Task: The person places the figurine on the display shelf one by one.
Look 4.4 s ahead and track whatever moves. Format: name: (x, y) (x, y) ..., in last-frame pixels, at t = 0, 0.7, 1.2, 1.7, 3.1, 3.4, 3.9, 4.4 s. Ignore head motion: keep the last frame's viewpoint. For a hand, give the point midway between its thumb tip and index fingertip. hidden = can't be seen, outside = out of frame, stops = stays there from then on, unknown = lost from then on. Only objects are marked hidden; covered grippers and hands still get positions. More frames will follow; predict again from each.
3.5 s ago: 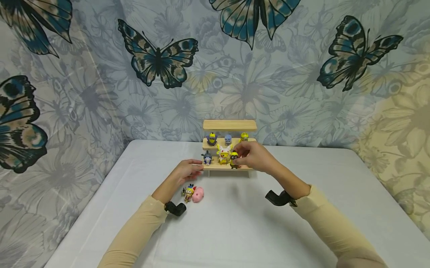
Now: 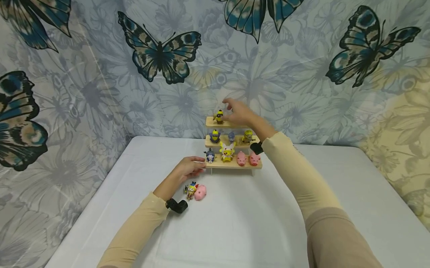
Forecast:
right hand: (227, 109) (224, 110) (213, 162) (212, 190) (211, 195) (207, 199) stops

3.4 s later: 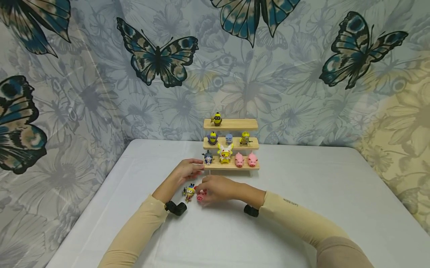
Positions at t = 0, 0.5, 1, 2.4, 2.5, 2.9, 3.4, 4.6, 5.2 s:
pink pig figurine: (202, 196) (202, 197) (204, 198) (210, 177) (212, 174) (219, 161) (227, 146) (232, 122) (233, 121)
right hand: (205, 200) (205, 199) (207, 200) (214, 179) (215, 176) (222, 164) (230, 148) (236, 123) (237, 119)

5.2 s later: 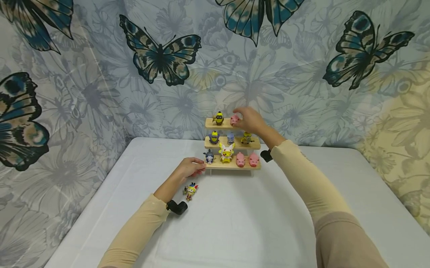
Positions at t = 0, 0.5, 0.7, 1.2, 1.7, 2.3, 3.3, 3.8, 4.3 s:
multicolored cartoon figurine: (191, 191) (191, 191) (191, 191) (191, 191) (191, 191) (190, 192) (197, 198) (198, 198) (203, 197)
right hand: (239, 119) (239, 122) (234, 134) (216, 162) (204, 186) (198, 191) (203, 199) (207, 196) (214, 199)

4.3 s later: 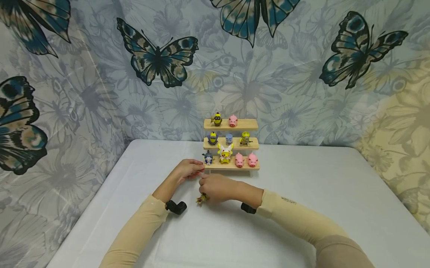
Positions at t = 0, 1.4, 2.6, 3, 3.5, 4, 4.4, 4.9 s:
multicolored cartoon figurine: (202, 198) (221, 162) (235, 138) (240, 131) (244, 119) (248, 117) stops
right hand: (213, 199) (223, 165) (237, 141) (242, 131) (249, 119) (254, 116) stops

